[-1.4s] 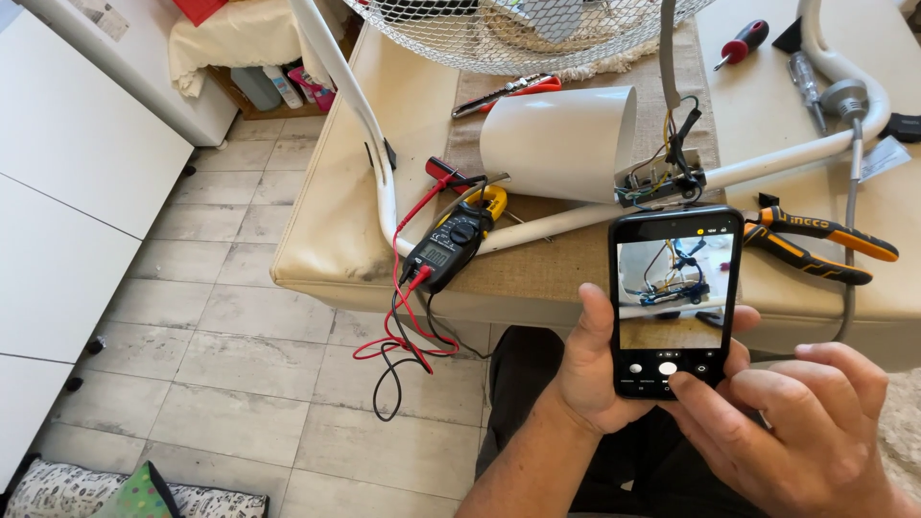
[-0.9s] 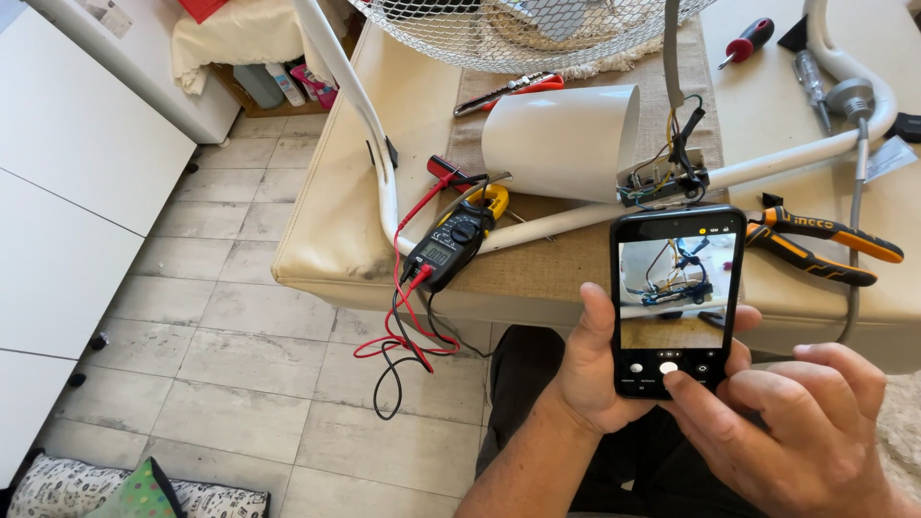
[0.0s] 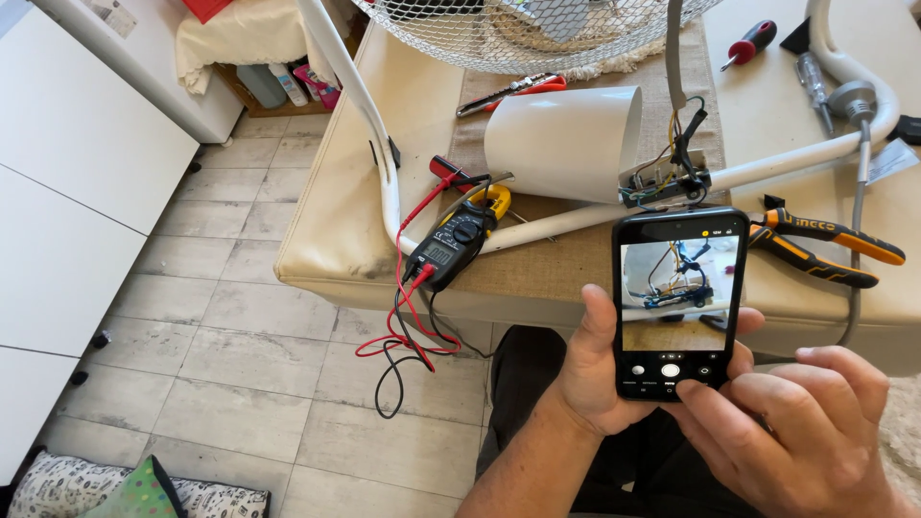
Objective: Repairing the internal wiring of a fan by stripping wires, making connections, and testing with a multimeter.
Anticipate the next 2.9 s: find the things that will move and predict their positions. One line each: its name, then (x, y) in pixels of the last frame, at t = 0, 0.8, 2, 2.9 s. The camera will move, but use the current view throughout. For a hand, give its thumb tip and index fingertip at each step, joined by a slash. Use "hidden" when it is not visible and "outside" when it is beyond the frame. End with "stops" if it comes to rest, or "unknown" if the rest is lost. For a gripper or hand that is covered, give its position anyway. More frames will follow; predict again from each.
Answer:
left hand: (585, 293)/(749, 313) (587, 295)/(745, 301) (589, 291)/(737, 290) (590, 290)/(750, 306)
right hand: (670, 398)/(691, 387) (669, 390)/(718, 404) (665, 386)/(714, 397) (712, 365)/(677, 391)

